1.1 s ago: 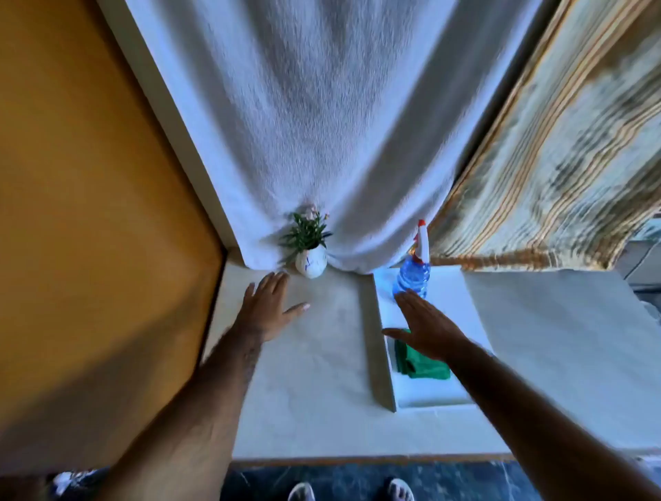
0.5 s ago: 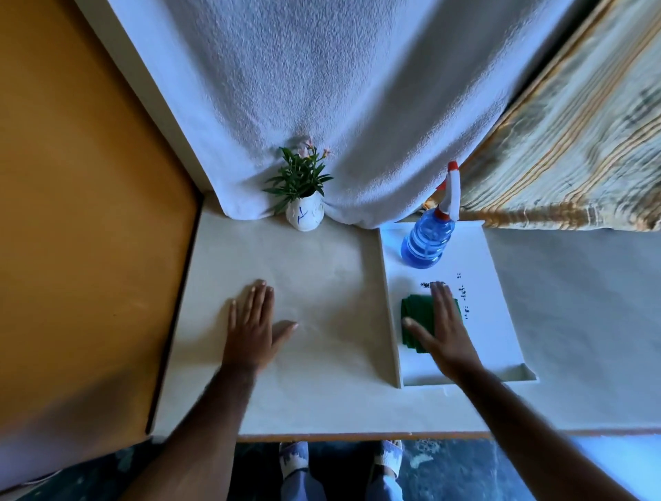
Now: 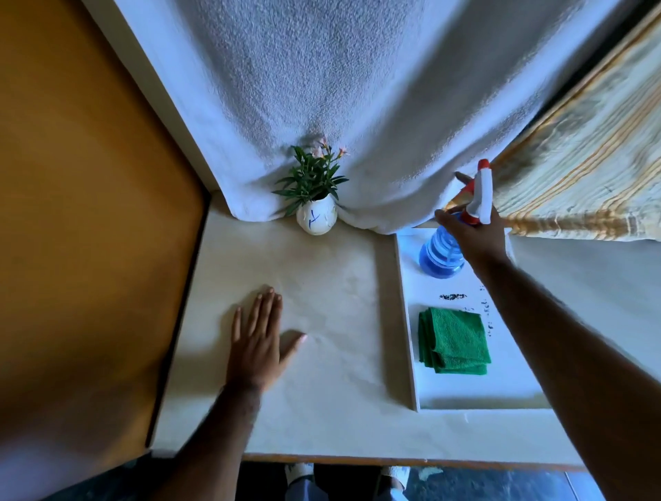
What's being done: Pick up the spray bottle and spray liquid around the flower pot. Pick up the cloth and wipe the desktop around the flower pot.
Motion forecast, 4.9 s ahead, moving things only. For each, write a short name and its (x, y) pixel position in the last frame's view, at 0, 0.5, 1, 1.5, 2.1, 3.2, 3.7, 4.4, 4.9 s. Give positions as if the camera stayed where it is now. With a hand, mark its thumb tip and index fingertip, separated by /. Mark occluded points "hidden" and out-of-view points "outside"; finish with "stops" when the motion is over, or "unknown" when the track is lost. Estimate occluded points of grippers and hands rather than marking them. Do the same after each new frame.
blue spray bottle: (454, 240) (370, 290) (345, 293) (359, 291) (455, 237) stops
folded green cloth: (453, 340) (453, 340) (453, 340) (453, 340) (453, 340) (447, 337) (310, 268) (301, 241) (293, 238)
right hand: (439, 214)/(453, 194) (342, 256)/(340, 245) (303, 244)/(326, 261) (339, 249)/(337, 243) (460, 208)/(467, 186) (462, 357)/(442, 317) (319, 275)/(301, 266) (309, 248)/(293, 246) (300, 245)/(285, 245)

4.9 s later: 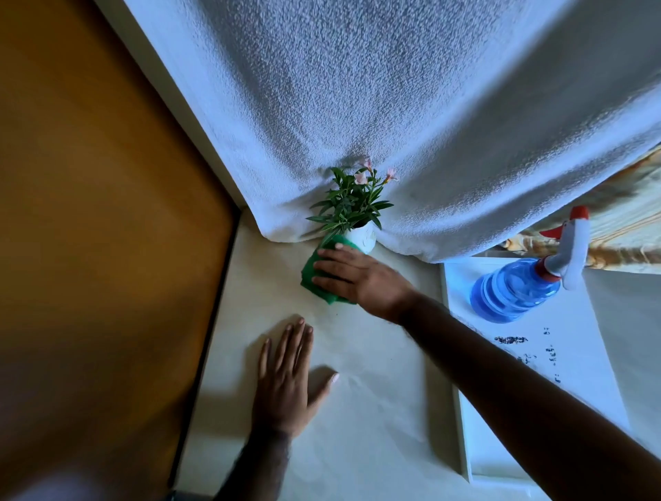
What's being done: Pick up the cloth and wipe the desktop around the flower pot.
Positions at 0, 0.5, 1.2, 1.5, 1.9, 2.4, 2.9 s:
folded green cloth: (329, 270) (342, 282) (333, 278) (332, 281) (361, 271) (348, 285) (403, 342)
right hand: (337, 277)/(320, 276) (354, 286)/(335, 280) (351, 280)/(323, 278) (347, 290)/(323, 278) (361, 278)/(348, 278) (371, 286)/(338, 277) (421, 348)/(391, 327)

